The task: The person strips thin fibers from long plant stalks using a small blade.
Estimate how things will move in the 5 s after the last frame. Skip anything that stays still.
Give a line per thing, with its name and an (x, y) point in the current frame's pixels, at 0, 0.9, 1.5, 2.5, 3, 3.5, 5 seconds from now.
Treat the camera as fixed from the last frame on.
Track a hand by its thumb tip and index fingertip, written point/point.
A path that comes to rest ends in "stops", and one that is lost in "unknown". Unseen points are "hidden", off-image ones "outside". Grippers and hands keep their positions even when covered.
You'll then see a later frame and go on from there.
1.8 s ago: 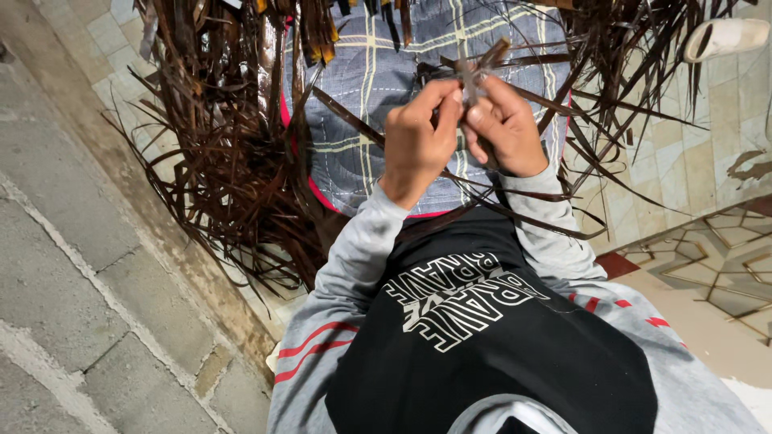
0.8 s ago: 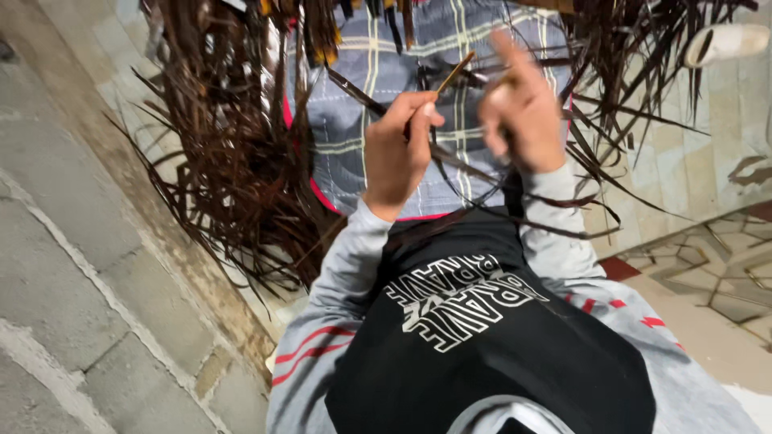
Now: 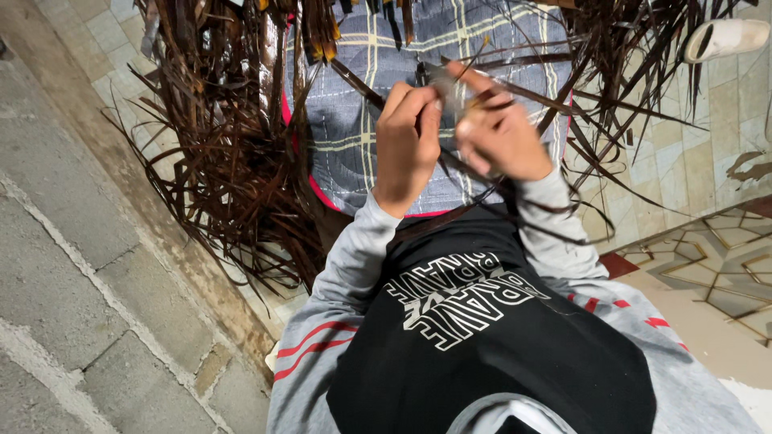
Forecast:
small knife: (456, 106) (486, 97) (533, 70) hidden hidden hidden (731, 56)
thin yellowish leaf rib: (464, 66) (459, 87) (457, 87) hidden hidden hidden hidden
bunch of peeled brown leaf strips: (449, 159) (456, 155) (461, 145) (485, 124) (501, 121) (517, 141) (563, 103)
left hand: (433, 104)/(443, 101) (436, 114)/(448, 101) (417, 110)/(432, 101) (458, 142)/(482, 51) (478, 125)/(484, 91) (492, 181)/(516, 124) (593, 126)/(632, 59)
right hand: (455, 125)/(449, 68) (479, 92)/(466, 56) (520, 62)/(513, 24) unknown

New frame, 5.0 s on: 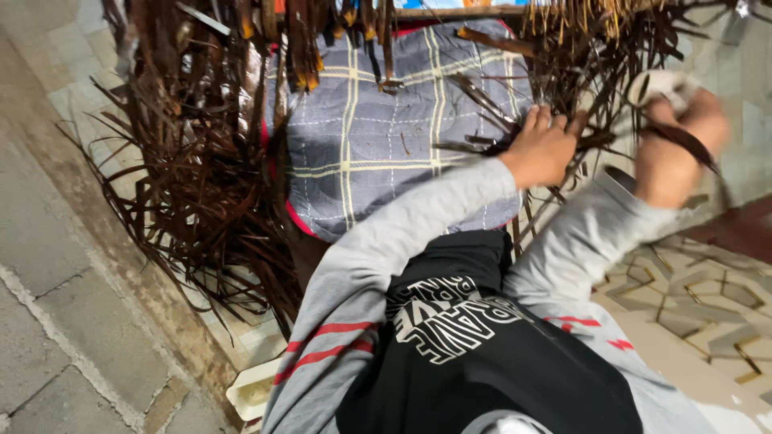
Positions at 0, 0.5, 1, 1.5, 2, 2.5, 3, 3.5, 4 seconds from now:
small knife: (671, 101) (530, 78) (586, 30) (452, 30) (477, 51) (486, 48) (467, 100) (459, 111) (463, 140)
bunch of peeled brown leaf strips: (531, 135) (541, 162) (579, 129) hidden hidden hidden hidden hidden hidden
narrow brown palm leaf: hidden hidden hidden hidden hidden outside (484, 44) (495, 47) (495, 62)
left hand: (558, 157)/(590, 99) (526, 136)/(534, 114) (562, 154)/(554, 151) (517, 66)/(534, 60) outside (438, 9)/(436, 3) (454, 102)/(459, 92) (451, 112)/(454, 114) (456, 123)/(457, 125)
right hand: (661, 93)/(677, 86) (526, 81)/(570, 38) (574, 61)/(595, 20) (457, 79)/(477, 44) (469, 71)/(486, 39) (481, 65)/(489, 41) (473, 111)/(468, 77) (468, 129)/(463, 93) (476, 159)/(469, 103)

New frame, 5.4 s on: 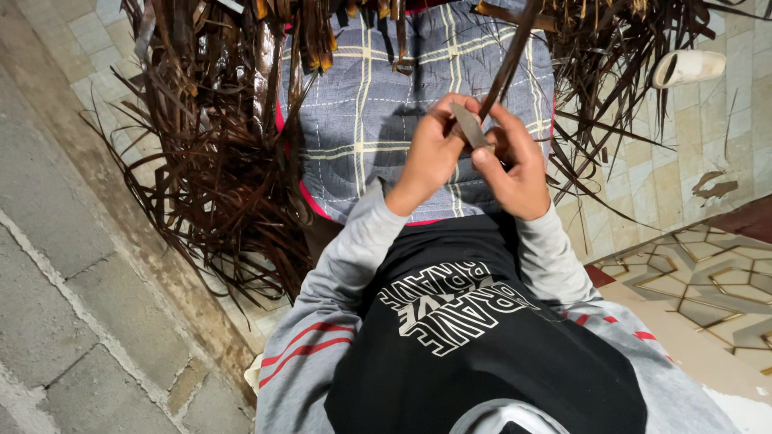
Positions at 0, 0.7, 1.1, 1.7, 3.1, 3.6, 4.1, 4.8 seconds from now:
small knife: (474, 135) (487, 136) (489, 139) (473, 140) (487, 105) (474, 96) (467, 100) (488, 107)
narrow brown palm leaf: (511, 58) (544, 65) (553, 70) (527, 69) hidden hidden hidden hidden
left hand: (475, 114)/(478, 108) (477, 124)/(482, 133) (484, 129)/(492, 137) (468, 130)/(478, 132) unknown
right hand: (480, 149)/(495, 99) (489, 155)/(491, 107) (495, 155)/(495, 115) (483, 154)/(483, 125) (491, 102)/(502, 68) (473, 107)/(473, 84) (470, 108)/(468, 86) (486, 106)/(474, 85)

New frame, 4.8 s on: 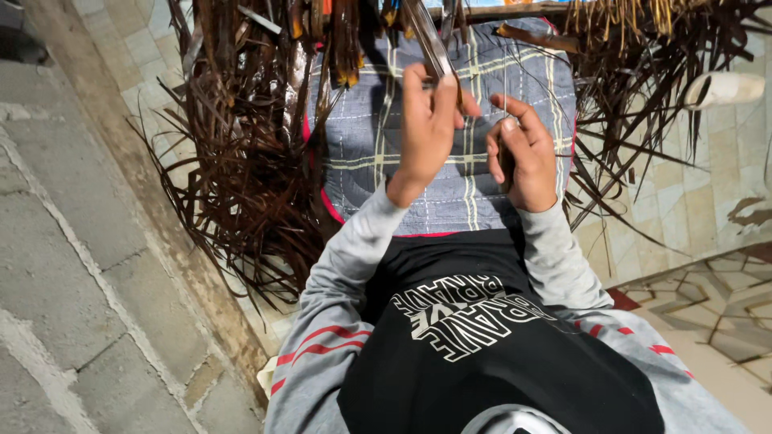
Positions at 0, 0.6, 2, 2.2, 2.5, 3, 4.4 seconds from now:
small knife: (508, 122) (497, 124) (511, 112) (501, 114) (499, 116) (486, 119) (479, 131)
broad brown palm leaf: (428, 39) (528, 72) (556, 25) (536, 31) (530, 36) (512, 48) (521, 69)
left hand: (450, 79)/(448, 82) (479, 118)/(482, 103) outside (121, 36)/(85, 57) (396, 33)/(320, 7) (483, 101)/(490, 94) (471, 119)/(475, 130)
right hand: (506, 121)/(495, 101) (504, 138)/(506, 104) (507, 129)/(508, 101) (498, 131)/(495, 109) (497, 132)/(494, 108) (485, 131)/(486, 112) (481, 147)/(477, 112)

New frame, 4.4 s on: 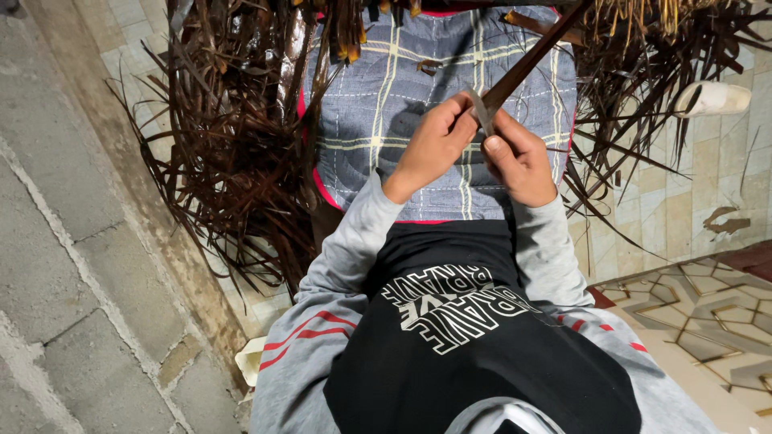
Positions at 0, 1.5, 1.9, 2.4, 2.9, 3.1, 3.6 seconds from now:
small knife: (484, 121) (531, 94) (541, 80) (537, 74) (574, 63) (592, 71) (574, 66)
broad brown palm leaf: (533, 58) (561, 62) (554, 66) (520, 87) (525, 95) (542, 90) (525, 94)
left hand: (477, 107)/(481, 119) (492, 103)/(490, 105) (484, 103)/(487, 83) (492, 95)/(494, 89) (509, 100)/(531, 79) (528, 80)/(537, 86) (516, 88)/(518, 70)
right hand: (485, 138)/(484, 101) (522, 110)/(524, 86) (527, 102)/(536, 75) (524, 101)/(532, 73) (557, 96)/(578, 63) (576, 93)/(596, 61) (554, 96)/(573, 64)

